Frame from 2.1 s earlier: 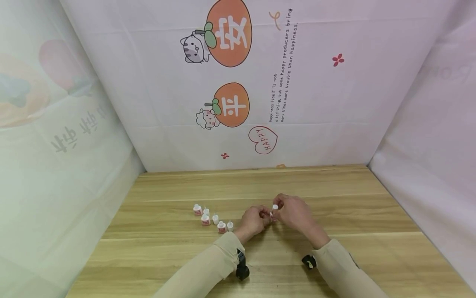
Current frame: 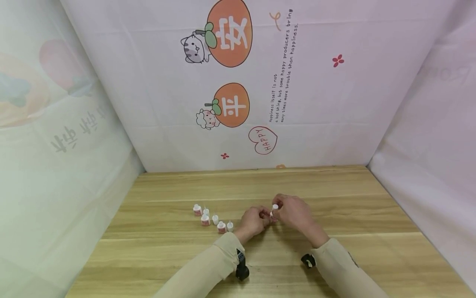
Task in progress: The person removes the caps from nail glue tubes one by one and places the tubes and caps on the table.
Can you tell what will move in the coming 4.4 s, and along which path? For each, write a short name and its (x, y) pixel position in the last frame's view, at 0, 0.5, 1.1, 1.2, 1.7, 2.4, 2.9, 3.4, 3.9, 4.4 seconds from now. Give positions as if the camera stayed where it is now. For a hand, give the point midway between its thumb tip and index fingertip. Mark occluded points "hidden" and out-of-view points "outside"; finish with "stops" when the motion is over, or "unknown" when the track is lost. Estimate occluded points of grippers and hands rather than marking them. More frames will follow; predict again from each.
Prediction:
white nail glue cap with brush: (275, 207) (275, 207) (276, 207) (276, 206) (277, 203) (283, 199) (287, 203) (285, 205) (283, 208) (281, 211)
left hand: (275, 219) (275, 218) (276, 218) (276, 219) (277, 218) (274, 218) (273, 218) (272, 222) (269, 231) (266, 238)
right hand: (279, 209) (278, 210) (279, 209) (279, 208) (280, 205) (285, 201) (287, 202) (286, 205) (287, 208) (286, 212)

